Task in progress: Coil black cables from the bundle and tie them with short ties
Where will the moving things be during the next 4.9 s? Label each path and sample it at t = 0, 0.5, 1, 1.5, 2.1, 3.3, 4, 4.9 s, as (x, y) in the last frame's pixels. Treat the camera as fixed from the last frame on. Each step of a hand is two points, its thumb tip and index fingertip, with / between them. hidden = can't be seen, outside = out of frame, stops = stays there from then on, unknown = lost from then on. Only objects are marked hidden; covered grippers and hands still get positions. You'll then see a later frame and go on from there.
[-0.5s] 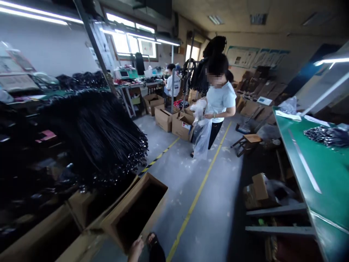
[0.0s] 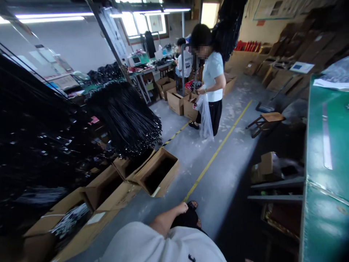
bunch of coiled black cables: hidden outside outside outside outside outside outside (166, 165)

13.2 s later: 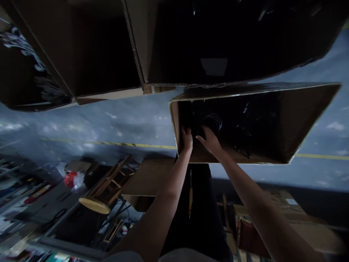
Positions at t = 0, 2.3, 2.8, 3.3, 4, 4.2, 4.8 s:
bunch of coiled black cables: (207, 124) hidden (293, 194) stops
open cardboard box: (246, 124) (246, 124) (246, 124) (232, 123) (250, 137) (265, 149) (300, 186)
left hand: (188, 127)/(184, 123) (220, 252)/(217, 238) unknown

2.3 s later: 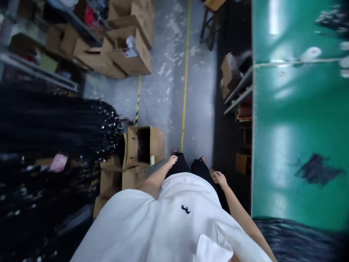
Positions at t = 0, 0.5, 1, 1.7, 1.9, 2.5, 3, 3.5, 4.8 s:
open cardboard box: (145, 146) (145, 146) (143, 142) (150, 135) (156, 128) (179, 105) (199, 85) hidden (196, 87)

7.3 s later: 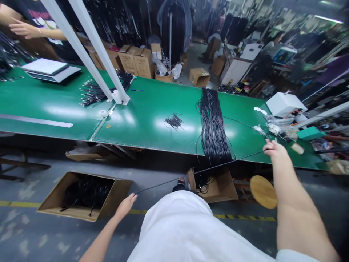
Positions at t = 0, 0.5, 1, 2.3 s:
single black cable: (202, 171) (189, 164) (173, 182) (182, 165)
left hand: (139, 196)/(136, 201) (159, 188)/(159, 195) (162, 186)/(161, 194) (176, 188)/(180, 190)

